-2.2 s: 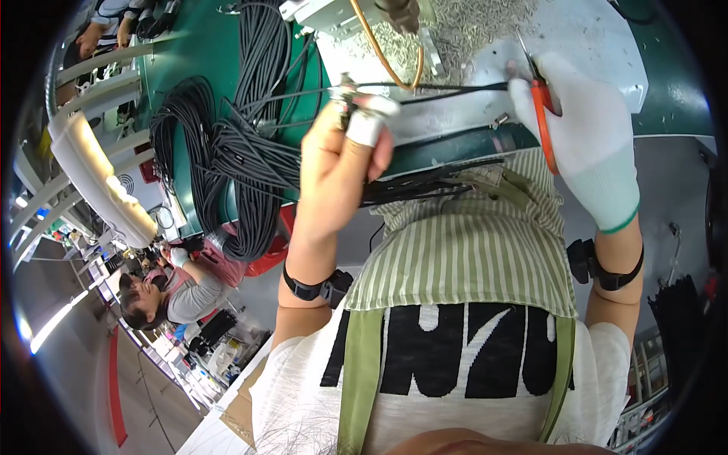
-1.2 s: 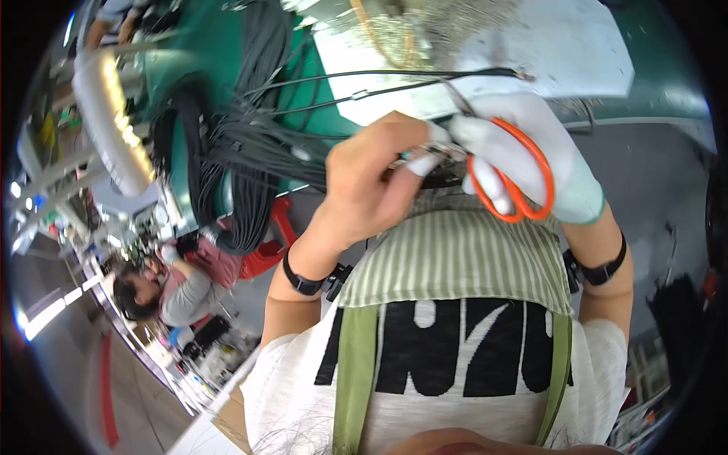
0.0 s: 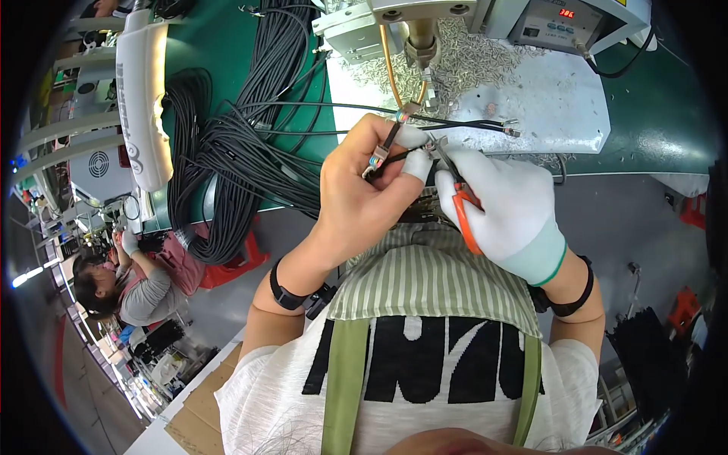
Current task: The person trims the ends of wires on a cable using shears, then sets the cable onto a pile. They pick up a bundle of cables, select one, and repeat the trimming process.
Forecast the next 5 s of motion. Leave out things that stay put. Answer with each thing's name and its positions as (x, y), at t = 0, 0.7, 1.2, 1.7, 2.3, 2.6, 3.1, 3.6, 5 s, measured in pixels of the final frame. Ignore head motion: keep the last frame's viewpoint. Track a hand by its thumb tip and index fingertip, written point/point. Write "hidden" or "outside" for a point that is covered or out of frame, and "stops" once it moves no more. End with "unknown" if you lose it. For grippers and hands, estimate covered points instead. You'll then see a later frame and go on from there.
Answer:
orange-handled shears: (461, 193) (429, 200) (486, 165) (445, 89) (451, 83) (448, 81) (460, 172) (432, 186) (414, 204)
black cable with metal plug: (412, 150) (395, 166) (371, 119) (393, 88) (405, 85) (401, 85) (391, 196) hidden hidden
black cable with metal plug: (396, 127) (372, 135) (336, 107) hidden hidden hidden (381, 164) (388, 161) (382, 167)
black cable with metal plug: (374, 165) (356, 172) (326, 126) hidden hidden hidden hidden (335, 177) (360, 193)
left hand: (414, 176)/(405, 149) (397, 173)/(392, 161) (369, 128)/(368, 125) (383, 106)/(378, 111) (395, 97)/(397, 84) (391, 100)/(391, 96) (381, 183)/(381, 164) (378, 184)/(374, 163) (388, 181)/(377, 160)
right hand: (452, 185)/(460, 171) (425, 177)/(436, 168) (466, 160)/(468, 179) (417, 87)/(432, 113) (426, 98)/(436, 109) (424, 90)/(437, 110) (455, 154)/(463, 149) (420, 176)/(434, 157) (414, 194)/(419, 170)

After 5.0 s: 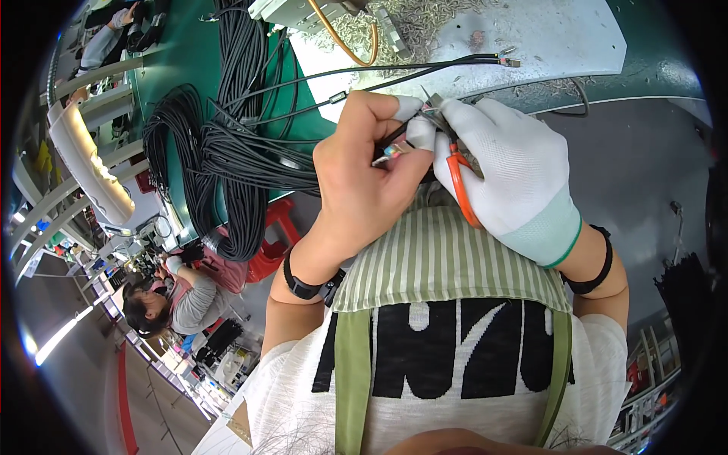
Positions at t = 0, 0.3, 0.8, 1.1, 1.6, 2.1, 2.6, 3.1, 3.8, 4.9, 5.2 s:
orange-handled shears: (455, 157) (465, 154) (482, 63) (444, 16) (441, 13) (440, 14) (505, 68) (473, 115) (473, 148) (475, 150) (484, 69)
black cable with metal plug: (409, 122) (431, 114) (362, 64) (382, 27) (380, 36) (389, 41) (385, 173) hidden hidden hidden hidden
black cable with metal plug: (389, 154) (389, 134) (333, 71) (345, 34) (342, 43) (326, 62) (312, 80) (423, 144) (413, 116) (435, 109) (384, 67)
left hand: (419, 135)/(400, 112) (424, 123)/(407, 105) (361, 75)/(360, 64) (377, 41)/(373, 35) (383, 50)/(377, 35) (390, 55)/(380, 41) (341, 80)/(350, 74) (426, 149)/(428, 132) (413, 132)/(410, 108) (418, 120)/(413, 104) (381, 80)/(380, 66)
right hand: (452, 145)/(452, 115) (443, 155)/(461, 148) (449, 68)/(470, 82) (407, 20)/(441, 43) (401, 21)/(439, 53) (404, 23)/(440, 53) (475, 77)/(486, 87) (450, 115)/(458, 116) (462, 121)/(464, 94) (449, 157)/(460, 159) (458, 63)/(478, 69)

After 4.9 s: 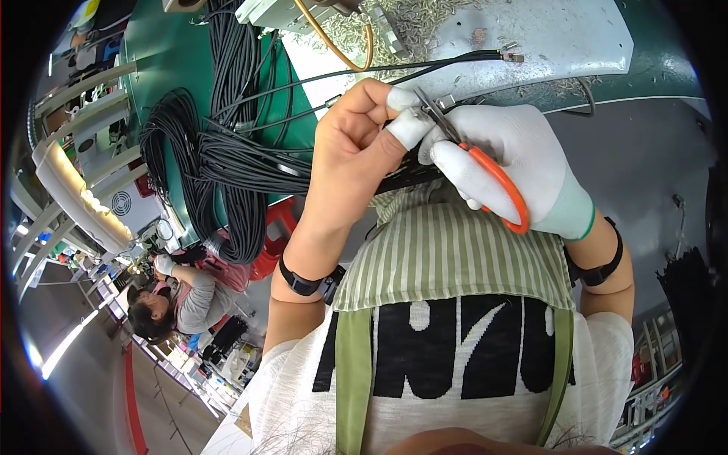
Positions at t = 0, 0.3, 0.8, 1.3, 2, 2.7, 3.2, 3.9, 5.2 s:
orange-handled shears: (471, 152) (479, 68) (439, 14) (432, 20) (503, 72) (326, 117) (300, 70) (516, 148) (496, 140)
black cable with metal plug: (430, 109) (376, 66) (381, 39) (384, 47) (360, 145) hidden hidden hidden hidden
bundle of black cables: (259, 165) (259, 165) (259, 165) (259, 165) (259, 165) (266, 160) (197, 159) (178, 135) (178, 135)
bundle of black cables: hidden hidden hidden hidden hidden (249, 90) (249, 90) (260, 106) (138, 12)
left hand: (411, 123)/(405, 107) (372, 81)/(371, 67) (367, 51)/(367, 37) (377, 58)/(369, 46) (349, 146)/(322, 89) (335, 166)/(343, 146) (168, 203)/(172, 183) (277, 118)/(283, 101) outside
right hand: (444, 160)/(455, 162) (451, 62)/(473, 68) (398, 24)/(424, 52) (397, 31)/(429, 56) (475, 82)/(492, 83) (320, 120)/(306, 99) (280, 87)/(287, 69) (501, 144)/(494, 129) (486, 132)/(475, 125)

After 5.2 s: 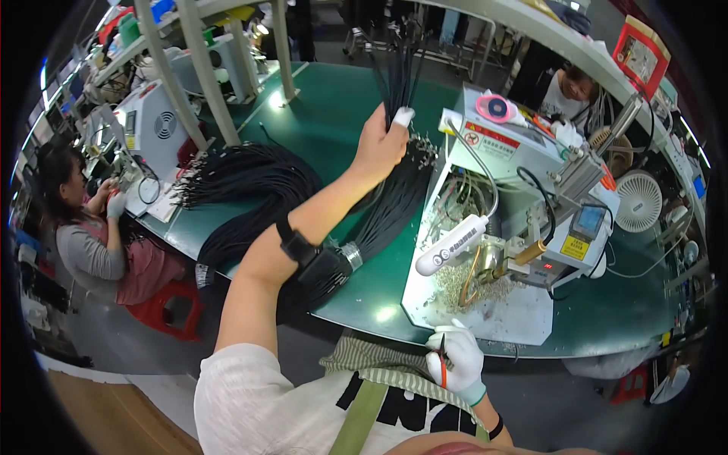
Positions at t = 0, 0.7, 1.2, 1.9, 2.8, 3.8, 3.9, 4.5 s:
orange-handled shears: (442, 359) (563, 348) (440, 303) (428, 301) (399, 380) (451, 348) (438, 349) (453, 344)
bundle of black cables: (397, 108) (404, 202) (359, 217) (398, 228) (439, 320) (400, 350) (401, 354) (407, 331)
left hand: (407, 116)/(408, 117) (402, 207)/(399, 217) (377, 216)/(382, 229) (413, 271)/(416, 246) (456, 369)/(456, 366) (392, 366)/(393, 357) (407, 374)/(410, 358) (411, 352)/(413, 335)
right hand: (439, 354)/(437, 346) (568, 344)/(582, 312) (412, 280)/(409, 245) (410, 286)/(390, 258) (388, 361)/(375, 347) (453, 343)/(444, 341) (428, 345)/(422, 348) (439, 341)/(436, 344)

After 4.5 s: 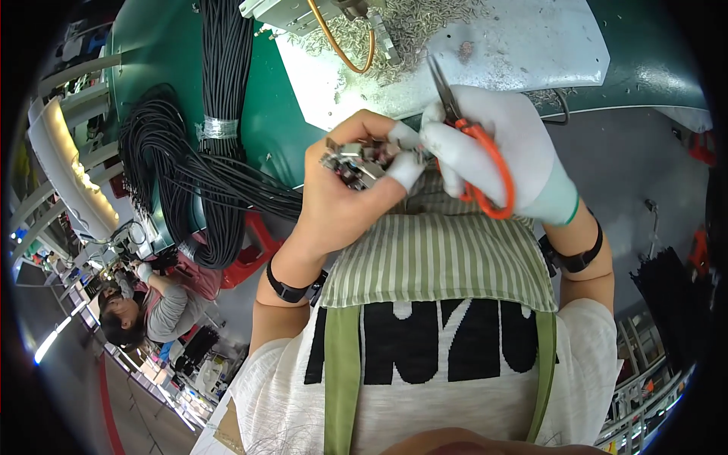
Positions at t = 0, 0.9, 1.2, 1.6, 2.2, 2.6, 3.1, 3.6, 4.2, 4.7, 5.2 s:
orange-handled shears: (464, 127) (437, 174) (442, 165) (429, 34) (417, 34) (422, 33) (432, 42) (457, 113) (434, 168) (441, 170) (437, 160)
bundle of black cables: (358, 165) (352, 153) (344, 131) (332, 127) (336, 140) (334, 139) (325, 114) (360, 160) (336, 145) (330, 149) (341, 122)
black cable with metal plug: (416, 148) (407, 123) (412, 122) (377, 41) (378, 44) (377, 44) (337, 68) (406, 178) stops
black cable with metal plug: hidden hidden hidden hidden hidden hidden hidden (399, 137) (398, 114) (397, 112) (409, 119)
left hand: (412, 167)/(399, 142) (401, 146)/(383, 125) (400, 134)/(388, 124) (359, 59)/(350, 64) (365, 71)/(358, 55) (364, 72)/(355, 55) (326, 44)/(332, 56) (401, 170)/(398, 149) (390, 140)/(378, 121) (395, 141)/(374, 116) (396, 131)/(387, 123)
right hand: (434, 137)/(438, 139) (425, 149)/(431, 141) (410, 165)/(434, 168) (393, 34)/(414, 55) (388, 48)/(412, 64) (391, 43)/(407, 63) (407, 48)/(408, 55) (429, 124)/(441, 120) (430, 138)/(438, 129) (414, 163)/(418, 153) (413, 163)/(430, 160)

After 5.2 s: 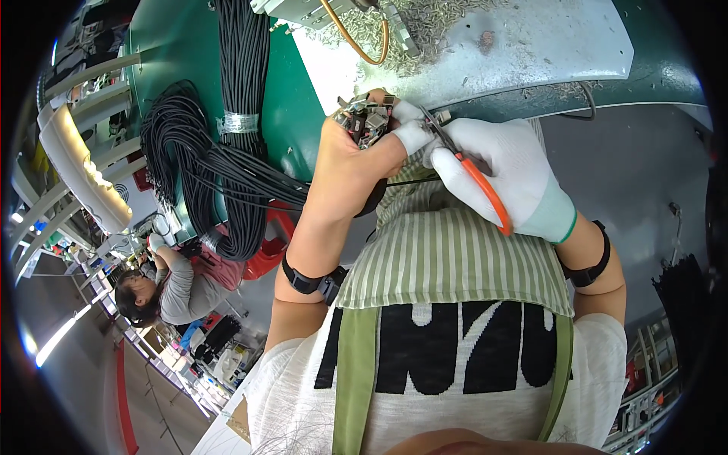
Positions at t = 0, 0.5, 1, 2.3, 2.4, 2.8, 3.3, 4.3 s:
orange-handled shears: (464, 163) (442, 16) (441, 23) (449, 21) (448, 21) (450, 19) (449, 20) (412, 172)
bundle of black cables: (364, 122) (351, 113) (359, 127) (363, 129) (363, 129) (367, 130) (366, 133) (364, 153)
black cable with metal plug: (435, 119) (387, 29) (390, 39) (393, 36) (392, 36) (396, 34) (396, 38) (367, 93)
left hand: (421, 131)/(412, 123) (370, 40)/(365, 49) (385, 58)/(380, 52) (382, 58)/(383, 58) (387, 54)/(384, 54) (394, 52)/(388, 51) (390, 51)/(383, 40) (343, 84)/(370, 102)
right hand: (439, 166)/(456, 162) (403, 33)/(423, 28) (409, 30)/(434, 55) (412, 25)/(432, 53) (412, 25)/(432, 53) (413, 24)/(437, 54) (415, 30)/(438, 57) (396, 168)/(382, 125)

